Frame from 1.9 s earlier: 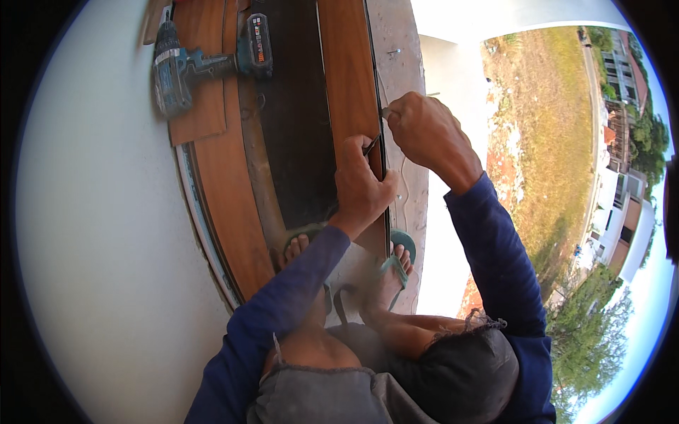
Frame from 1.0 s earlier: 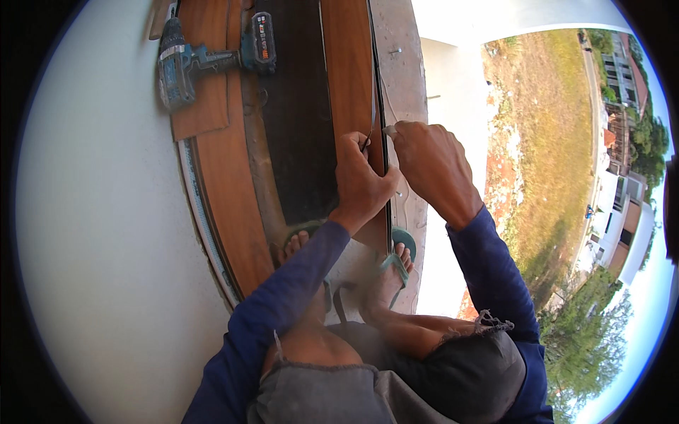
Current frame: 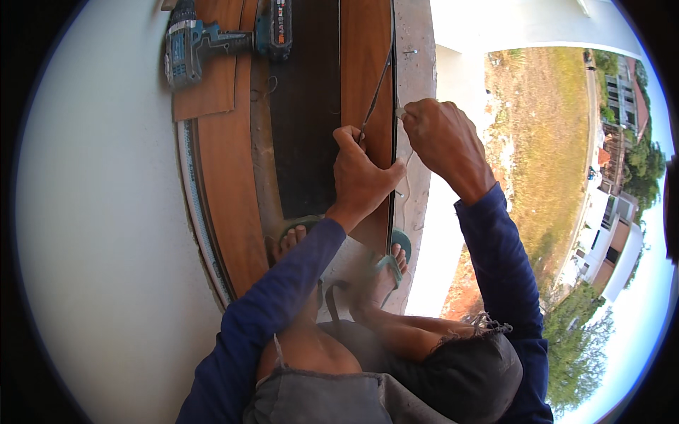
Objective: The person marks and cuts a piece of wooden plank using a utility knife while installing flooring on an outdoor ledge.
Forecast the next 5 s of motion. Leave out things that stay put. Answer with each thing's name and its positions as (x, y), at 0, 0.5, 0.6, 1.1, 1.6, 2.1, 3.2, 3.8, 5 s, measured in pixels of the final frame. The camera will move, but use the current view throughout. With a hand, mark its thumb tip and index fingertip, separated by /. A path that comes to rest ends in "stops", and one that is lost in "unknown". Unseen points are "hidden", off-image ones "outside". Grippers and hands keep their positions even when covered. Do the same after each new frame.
long brown wood-grain plank: (366, 85) (366, 87) (365, 87) (366, 88) (369, 78) (371, 34) (372, 10) (368, 24) (366, 33)
red utility knife: (403, 113) (401, 122) (401, 123) (400, 134) (435, 173) (413, 177) (425, 72) (397, 30) (400, 35)
thin plank offcut strip: (376, 95) (376, 96) (376, 96) (376, 95) (371, 89) (369, 104) (373, 15) (377, 22) (380, 32)
left hand: (399, 161)/(359, 134) (398, 160)/(360, 134) (399, 161)/(360, 135) (404, 159)/(359, 135) (396, 152)/(361, 129) (386, 63)/(371, 62) (354, 32)/(353, 46) (372, 43)/(361, 59) (393, 91)/(372, 63)
right hand: (413, 118)/(421, 131) (415, 128)/(419, 139) (415, 130)/(418, 141) (415, 144)/(416, 150) (401, 117)/(413, 117) (400, 119)/(398, 126) (395, 10)/(398, 24) (417, 42)/(415, 47) (418, 37)/(420, 43)

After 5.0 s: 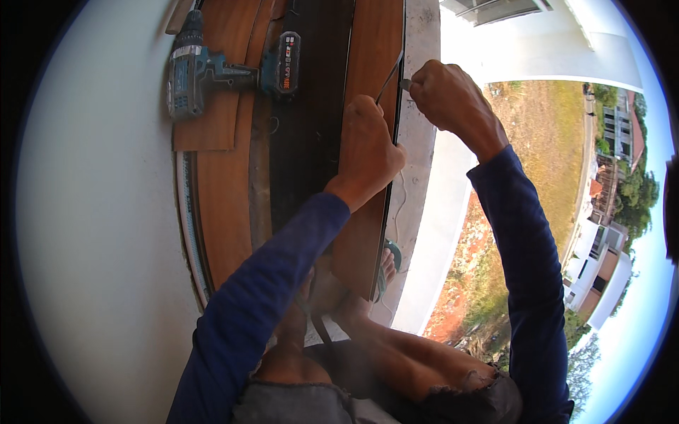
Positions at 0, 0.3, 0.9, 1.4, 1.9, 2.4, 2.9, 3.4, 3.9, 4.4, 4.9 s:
long brown wood-grain plank: (373, 79) (374, 81) (374, 80) (373, 81) (371, 91) (372, 92) (371, 98) (370, 110) (369, 111) (370, 117) (370, 119)
red utility knife: (407, 85) (408, 89) (407, 97) (406, 115) (404, 120) (403, 130) (402, 142) (403, 146) (400, 160) (400, 167) (396, 180)
thin plank offcut strip: (387, 81) (387, 80) (388, 79) (388, 80) (384, 89) (384, 90) (383, 104) (383, 119) (385, 123) (381, 122) (376, 124)
left hand: (394, 142)/(376, 113) (395, 142)/(376, 113) (394, 140)/(375, 112) (395, 141)/(376, 113) (395, 157)/(368, 126) (396, 157)/(368, 125) (396, 171)/(366, 139) (395, 188)/(364, 153) (394, 191)/(364, 156) (397, 204)/(358, 155) (393, 209)/(355, 166)
right hand: (425, 89)/(426, 95) (423, 94)/(427, 100) (421, 101)/(426, 111) (416, 117)/(425, 126) (419, 124)/(423, 133) (413, 132)/(422, 141) (409, 144)/(420, 156) (415, 153)/(420, 162) (414, 168)/(420, 174) (408, 174)/(416, 182) (409, 178)/(417, 188)

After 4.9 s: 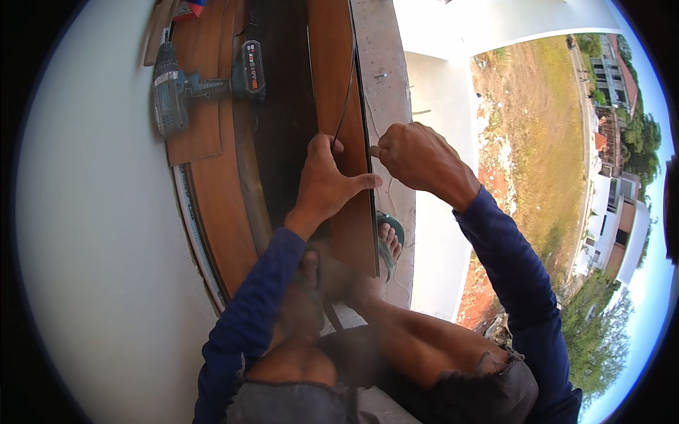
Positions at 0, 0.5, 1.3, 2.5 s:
long brown wood-grain plank: (338, 101) (339, 103) (339, 102) (322, 20)
red utility knife: (376, 152) (372, 119) (413, 178) (366, 182)
thin plank offcut strip: (346, 104) (349, 100) (332, 92) (331, 53)
left hand: (379, 180)/(336, 147) (373, 176)/(338, 145) (351, 154)/(316, 142) (331, 61)/(322, 69)
right hand: (387, 147)/(398, 155) (388, 123)/(394, 131) (376, 130)/(387, 130) (343, 151)/(349, 152)

